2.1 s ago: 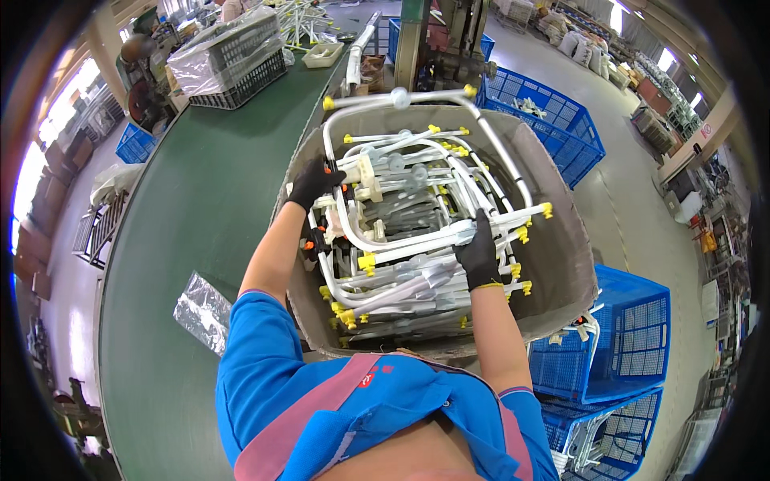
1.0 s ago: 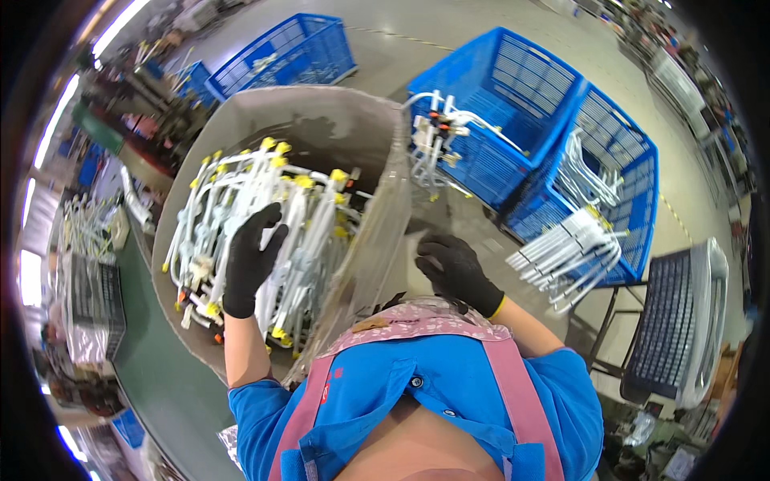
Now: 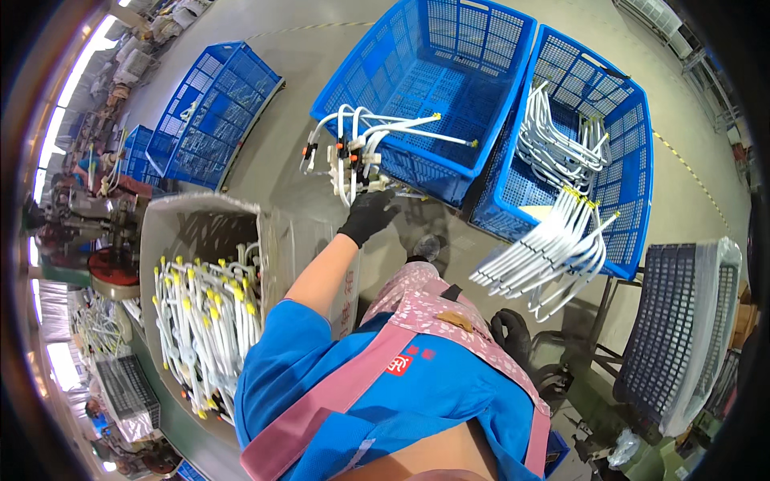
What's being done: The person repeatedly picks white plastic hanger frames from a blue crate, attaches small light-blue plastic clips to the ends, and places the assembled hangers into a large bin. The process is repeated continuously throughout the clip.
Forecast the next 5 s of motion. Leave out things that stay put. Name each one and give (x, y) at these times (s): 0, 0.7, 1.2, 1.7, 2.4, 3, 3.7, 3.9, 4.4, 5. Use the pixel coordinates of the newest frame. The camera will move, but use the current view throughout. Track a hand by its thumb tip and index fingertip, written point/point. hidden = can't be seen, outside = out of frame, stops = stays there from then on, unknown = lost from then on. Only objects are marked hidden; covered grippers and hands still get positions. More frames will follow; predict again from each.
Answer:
white U-shaped tube with black, orange and cream fittings: (361, 154) (361, 165) (387, 149) (454, 251) (483, 294) (454, 273) (541, 332) (576, 408) (561, 453) (579, 431)
plain white U-shaped tube with yellow tips: (580, 267) (580, 267) (580, 267) (580, 267) (587, 278) (616, 345) (548, 447) (535, 463) (531, 471) (593, 424)
left hand: (396, 208)/(391, 193) (350, 145)/(339, 149) (399, 144)/(392, 148) (433, 255)/(426, 251) (451, 311)/(439, 315) (421, 267)/(421, 254) (497, 314)/(518, 304) (562, 396)/(584, 391) (575, 458)/(580, 459) (681, 389)/(683, 388)
right hand: (493, 322)/(500, 317) (498, 307)/(503, 304) (519, 285)/(521, 284) (567, 296)/(565, 299) (595, 270)/(584, 273) (643, 325)/(635, 314) (547, 473)/(547, 476) outside outside (559, 461)/(564, 461)

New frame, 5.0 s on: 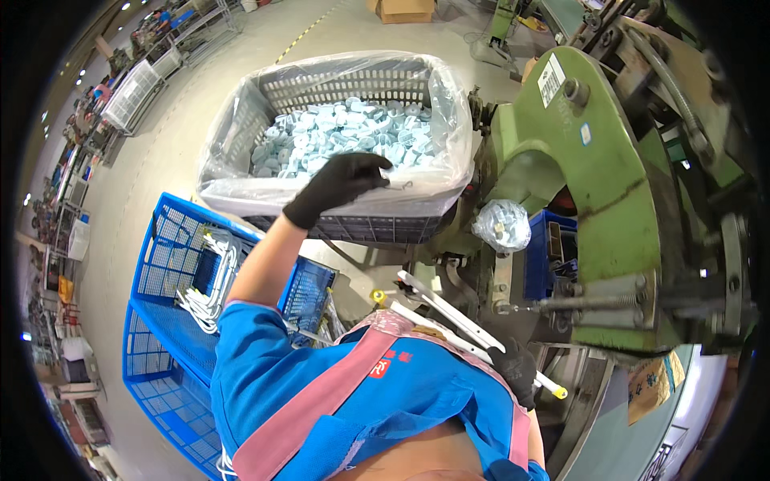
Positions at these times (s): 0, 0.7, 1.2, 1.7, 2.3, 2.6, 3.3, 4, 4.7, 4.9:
white U-shaped tube with black, orange and cream fittings: (455, 334) (445, 316) (438, 316) (479, 328) (503, 356) (506, 358) (500, 346) (467, 299) (455, 299) (453, 298)
plain white U-shaped tube with yellow tips: (445, 319) (429, 310) (418, 309) (449, 336) (483, 366) (489, 367) (485, 364) (479, 319) (482, 340) (506, 327)
light-blue round plastic clip: hidden hidden (393, 122) (469, 333) (508, 307) (510, 299) (514, 304) stops
light-blue round plastic clip: hidden hidden hidden (477, 341) hidden hidden (472, 301) (413, 305) (407, 290) (405, 291)
left hand: (382, 186)/(387, 172) (388, 142)/(387, 139) (396, 136)/(401, 122) (467, 344)/(480, 331) (514, 317)/(506, 295) (512, 311)/(510, 286) (486, 302)/(476, 283) (435, 310)/(426, 296) (420, 292)/(414, 287) (412, 296)/(412, 282)
right hand: (491, 360)/(492, 354) (471, 354)/(476, 353) (468, 348)/(473, 347) (496, 343)/(497, 338) (532, 368)/(527, 361) (533, 373)/(529, 367) (531, 367)/(531, 359) (539, 313)/(532, 302) (540, 338)/(534, 330) (552, 336)/(550, 321)

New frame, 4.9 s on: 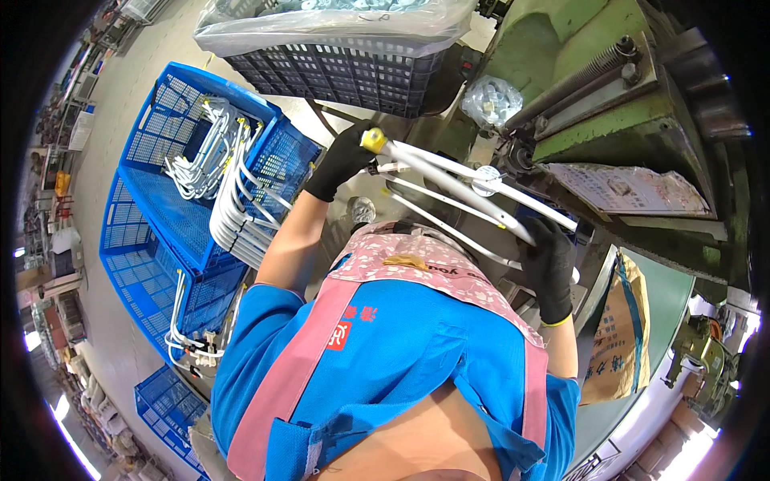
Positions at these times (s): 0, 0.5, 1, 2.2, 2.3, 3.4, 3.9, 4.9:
white U-shaped tube with black, orange and cream fittings: (421, 166) (430, 167) (432, 166) (447, 166) (432, 159) (434, 152) (447, 160) (457, 173)
plain white U-shaped tube with yellow tips: (469, 204) (490, 196) (490, 194) (483, 188) (479, 182) (482, 191) (487, 205) (473, 183)
light-blue round plastic clip: (369, 142) (365, 142) (366, 142) (391, 144) (398, 180) (440, 176) (491, 175) (490, 185)
left hand: (376, 151)/(379, 136) (385, 146)/(381, 142) (388, 146)/(381, 145) (404, 147)/(406, 132) (405, 168)/(418, 172) (449, 195)/(457, 166) (492, 194)/(511, 151) (431, 154)/(451, 141)
right hand: (523, 238)/(524, 216) (512, 206)/(515, 193) (515, 203)/(516, 185) (492, 219)/(525, 187) (495, 217)/(522, 186) (487, 210)/(515, 183) (489, 215)/(515, 183) (510, 215)/(523, 210)

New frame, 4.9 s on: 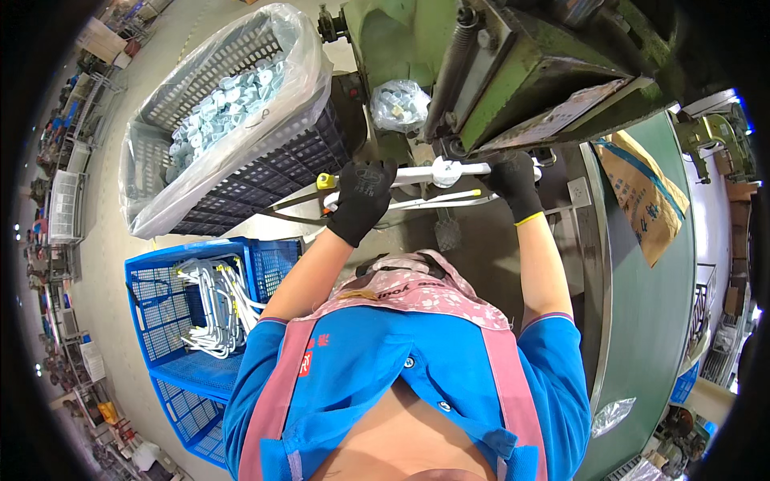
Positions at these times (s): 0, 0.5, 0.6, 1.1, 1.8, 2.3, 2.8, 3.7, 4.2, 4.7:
white U-shaped tube with black, orange and cream fittings: (415, 182) (415, 180) (417, 179) (422, 180) (454, 222) (435, 233) (376, 235) (387, 229) (373, 230) (388, 234)
plain white U-shaped tube with yellow tips: (433, 179) (433, 178) (434, 176) (434, 176) (468, 229) (461, 304) (374, 257) (381, 210) (372, 213) (381, 216)
light-blue round plastic clip: (446, 177) (448, 177) (448, 177) (450, 174) hidden hidden (310, 241) hidden hidden hidden
light-blue round plastic clip: (446, 170) (448, 170) (448, 169) (449, 166) hidden hidden (309, 236) hidden hidden hidden
left hand: (385, 186)/(391, 164) (384, 190)/(391, 161) (386, 186)/(391, 164) (382, 188)/(388, 167) (442, 225)/(442, 215) (373, 285)/(356, 287) (268, 251)/(262, 248) (233, 136)/(224, 129) (208, 121)/(204, 121) (217, 122)/(216, 123)
right hand: (480, 177)/(486, 165) (479, 174)/(489, 164) (476, 172)/(485, 162) (487, 169)/(493, 148) (504, 270)/(500, 263) (525, 221)/(521, 208) (471, 229)/(465, 217) (447, 252)/(445, 239) (442, 244)/(440, 232) (446, 260)/(449, 248)

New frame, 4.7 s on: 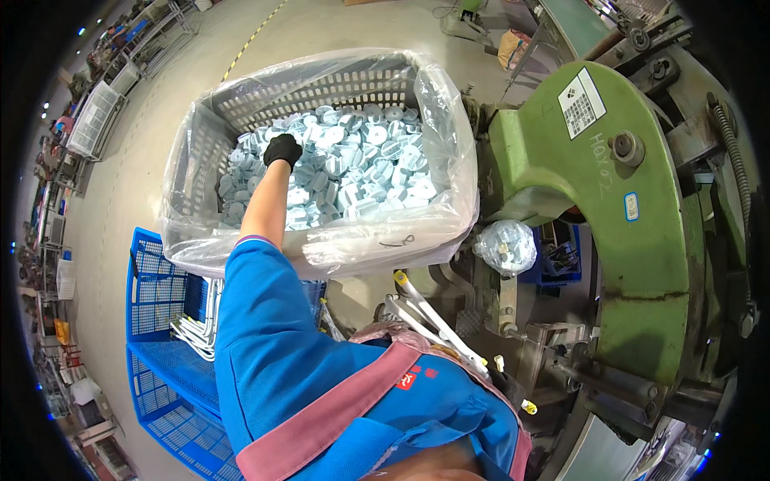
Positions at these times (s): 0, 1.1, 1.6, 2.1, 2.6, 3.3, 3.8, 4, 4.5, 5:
white U-shaped tube with black, orange and cream fittings: (439, 340) (504, 357) (512, 363) (497, 338) (501, 335) (509, 331) (511, 332) (511, 333) (490, 308) (500, 321)
plain white U-shaped tube with yellow tips: (438, 322) (483, 351) (497, 355) (491, 325) (492, 322) (492, 323) (494, 326) (496, 325) (477, 298) (488, 312)
light-blue round plastic clip: hidden hidden hidden hidden (496, 353) (500, 354) (494, 361) (494, 357) (481, 336) (493, 350)
light-blue round plastic clip: hidden hidden hidden hidden (497, 354) (500, 356) (494, 363) (494, 359) (482, 338) (493, 351)
light-blue round plastic clip: hidden hidden hidden hidden hidden hidden hidden hidden (473, 353) (479, 371)
left hand: (295, 145)/(292, 144) (519, 341)/(526, 317) (482, 355)/(480, 339) (450, 342)/(449, 327) (456, 339)/(454, 324) (466, 346)/(479, 328) (479, 342)/(489, 331) (477, 339)/(484, 330) (489, 360)/(484, 349) (485, 376)/(494, 353)
right hand: (483, 381)/(488, 371) (535, 367)/(536, 358) (547, 359)/(548, 348) (542, 325)/(544, 311) (542, 323)/(546, 310) (540, 322)/(545, 310) (547, 330)/(548, 318) (548, 331)/(549, 319) (541, 328)/(546, 311) (533, 342)/(548, 330)

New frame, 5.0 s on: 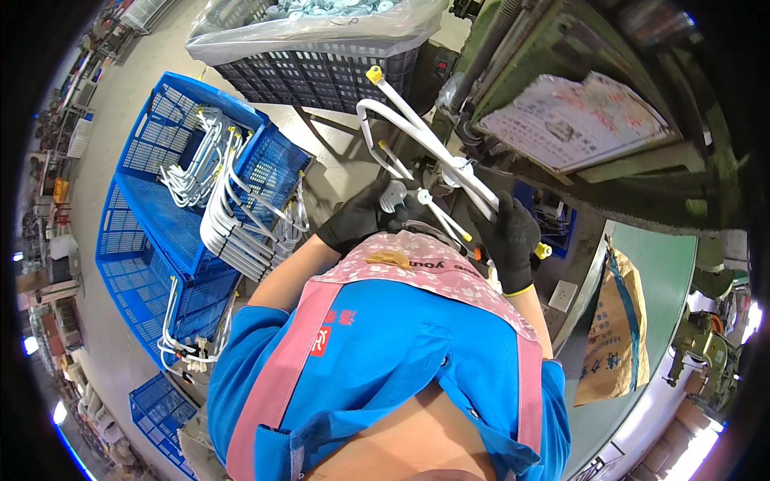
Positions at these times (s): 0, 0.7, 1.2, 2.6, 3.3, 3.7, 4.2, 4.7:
white U-shaped tube with black, orange and cream fittings: (439, 162) (453, 171) (456, 179) (455, 179) (437, 199) (363, 236) (308, 353) (294, 424)
plain white U-shaped tube with yellow tips: (427, 144) (443, 156) (449, 163) (449, 168) (422, 185) (347, 218) (295, 350) (289, 426)
light-blue round plastic clip: (423, 196) (436, 205) hidden (417, 184) (376, 232) (355, 257) hidden hidden
light-blue round plastic clip: (423, 198) (436, 207) hidden (416, 186) (377, 234) (357, 259) hidden hidden
light-blue round plastic clip: (456, 172) (456, 172) (456, 172) (462, 179) (447, 209) (386, 249) hidden hidden
light-blue round plastic clip: (393, 195) (460, 164) (456, 170) (468, 179) (452, 208) (388, 240) hidden hidden
left hand: (396, 197)/(420, 187) (465, 185)/(468, 144) (452, 193)/(457, 155) (414, 137)/(417, 132) (385, 159)/(400, 145) (479, 295)/(480, 280) (495, 345)/(493, 333) (368, 448)/(364, 426)
right hand: (475, 211)/(495, 198) (470, 209)/(491, 198) (470, 211)/(492, 200) (488, 214)/(504, 203) (479, 247)/(489, 226) (435, 269)/(429, 255) (396, 263)/(392, 251) (311, 341)/(307, 333)

